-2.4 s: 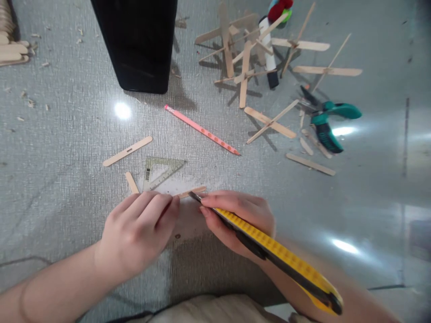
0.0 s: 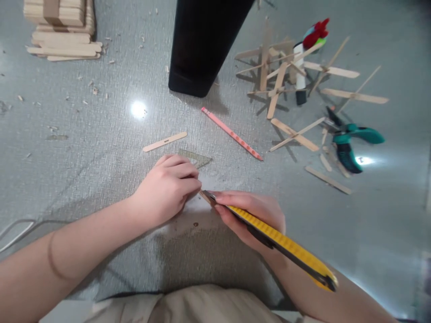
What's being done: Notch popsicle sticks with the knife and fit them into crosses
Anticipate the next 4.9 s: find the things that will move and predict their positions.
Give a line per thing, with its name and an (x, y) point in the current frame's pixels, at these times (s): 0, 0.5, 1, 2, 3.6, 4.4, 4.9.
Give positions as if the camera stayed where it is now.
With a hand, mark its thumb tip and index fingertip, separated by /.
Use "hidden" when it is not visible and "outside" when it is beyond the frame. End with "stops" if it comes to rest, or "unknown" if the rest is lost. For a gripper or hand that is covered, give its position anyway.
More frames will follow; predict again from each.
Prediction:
yellow utility knife: (269, 236) (258, 245) (256, 251) (247, 269) (261, 286) (266, 285) (266, 271)
wooden popsicle stick: (201, 192) (202, 193) (201, 195) (201, 203) (215, 213) (212, 195) (210, 197)
left hand: (196, 184)/(197, 193) (197, 182)/(198, 191) (196, 184)/(192, 192) (191, 197)/(194, 207) (201, 213)/(206, 221) (202, 191)/(205, 195) (203, 192)/(205, 197)
right hand: (221, 207)/(216, 205) (218, 209)/(209, 207) (215, 210)/(205, 204) (209, 232)/(207, 234) (226, 237)/(227, 257) (229, 235)/(232, 255) (227, 222)/(232, 241)

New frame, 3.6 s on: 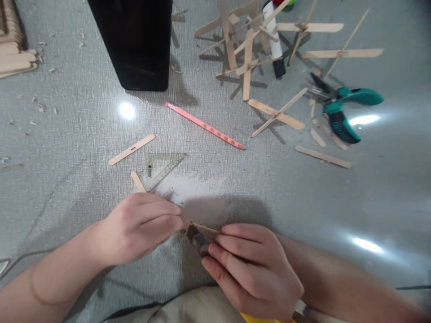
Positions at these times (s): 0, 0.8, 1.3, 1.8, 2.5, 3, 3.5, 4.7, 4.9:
yellow utility knife: (248, 302) (251, 303) (250, 287) (251, 288) (253, 292) (253, 295) (243, 284) (239, 272) (238, 271)
wooden popsicle stick: (193, 224) (188, 204) (187, 205) (188, 207) (188, 208) (189, 209) (189, 203) (188, 199) (187, 198)
left hand: (178, 227)/(183, 235) (176, 201)/(181, 205) (179, 202)/(183, 206) (178, 203)/(184, 208) (177, 203)/(185, 210) (179, 202)/(185, 209) (177, 203)/(186, 206) (177, 195)/(187, 203) (177, 197)/(185, 203)
right hand: (209, 247)/(212, 270) (210, 247)/(216, 269) (207, 232)/(215, 252) (207, 231)/(214, 249) (207, 233)/(209, 248) (205, 233)/(209, 250) (204, 224)/(203, 238) (203, 221)/(207, 242) (204, 221)/(204, 239)

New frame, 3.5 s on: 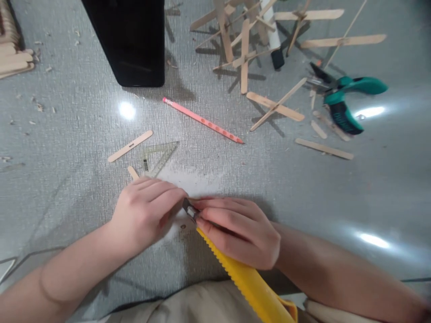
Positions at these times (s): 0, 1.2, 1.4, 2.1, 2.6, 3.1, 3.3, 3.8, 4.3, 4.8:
yellow utility knife: (241, 275) (238, 265) (237, 263) (202, 254) (219, 269) (250, 294) (252, 295) (258, 292) (291, 238) (290, 227)
wooden popsicle stick: (188, 198) (187, 194) (186, 193) (195, 228) (188, 213) (182, 199) (179, 193) (178, 190) (182, 186) (182, 196)
left hand: (176, 198)/(185, 201) (176, 191)/(186, 198) (176, 193)/(184, 198) (182, 237)/(183, 238) unknown
right hand: (202, 218)/(202, 232) (202, 215)/(206, 236) (203, 216)/(203, 233) (214, 262)/(204, 273) unknown

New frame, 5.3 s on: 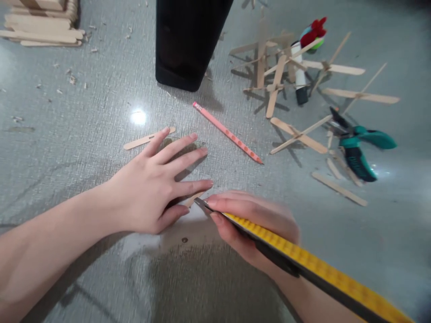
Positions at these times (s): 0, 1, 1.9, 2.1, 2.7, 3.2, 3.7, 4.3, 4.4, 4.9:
yellow utility knife: (300, 260) (274, 262) (264, 271) (274, 264) (257, 272) (276, 266) (264, 273) (272, 277) (285, 274) (271, 282)
right hand: (215, 214)/(207, 213) (212, 216)/(201, 216) (210, 220)/(198, 221) (211, 218)/(201, 217) (210, 221)/(195, 221) (211, 221)/(202, 220) (208, 220)/(197, 219) stops

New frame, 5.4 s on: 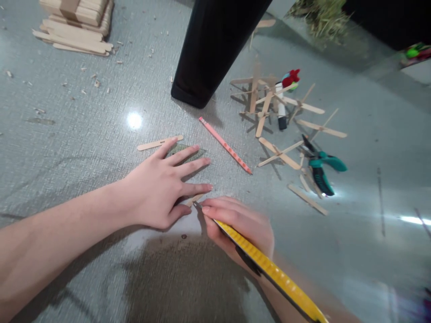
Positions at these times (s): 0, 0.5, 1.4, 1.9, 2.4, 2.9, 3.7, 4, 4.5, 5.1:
yellow utility knife: (261, 264) (291, 245) (298, 255) (279, 252) (272, 260) (273, 256) (261, 259) (264, 259) (269, 258) (278, 257)
left hand: (189, 206)/(212, 189) (192, 211)/(208, 190) (192, 190)/(192, 201) (191, 186)/(191, 200) (189, 186)/(192, 201) (189, 186)/(191, 201) (190, 186)/(191, 201) (191, 187)/(191, 201) (192, 188)/(191, 202) (194, 190)/(192, 200)
right hand: (208, 219)/(201, 216) (222, 210)/(219, 205) (226, 218)/(221, 216) (214, 217)/(209, 214) (213, 216)/(204, 216) (215, 217)/(207, 216) (212, 218)/(202, 216) (213, 219)/(203, 218) (211, 218)/(204, 216) (214, 217)/(208, 215)

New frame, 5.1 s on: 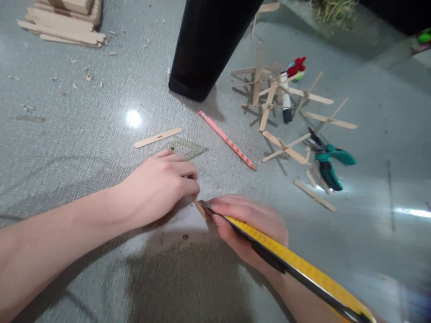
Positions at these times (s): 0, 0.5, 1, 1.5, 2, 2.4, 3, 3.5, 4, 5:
yellow utility knife: (286, 260) (278, 262) (275, 263) (301, 269) (312, 278) (316, 276) (294, 263) (277, 271) (275, 278) (313, 240)
wooden popsicle stick: (196, 202) (198, 203) (197, 202) (197, 202) (194, 192) (196, 184) (203, 195) (204, 194) (199, 191) (196, 202)
left hand: (194, 189)/(192, 199) (196, 192)/(192, 198) (193, 193)/(191, 200) (191, 191)/(188, 197) (178, 190)/(180, 197) (185, 201)/(181, 203) (194, 221)/(202, 206) (198, 221)/(206, 205) (198, 217)/(202, 204) (191, 187)/(193, 198)
right hand: (216, 217)/(210, 215) (217, 217)/(207, 216) (215, 217)/(205, 217) (225, 219)/(219, 217) (232, 220)/(227, 217) (236, 216)/(232, 217) (223, 210)/(216, 205) (219, 213)/(212, 208) (220, 221)/(213, 221) (233, 216)/(227, 215)

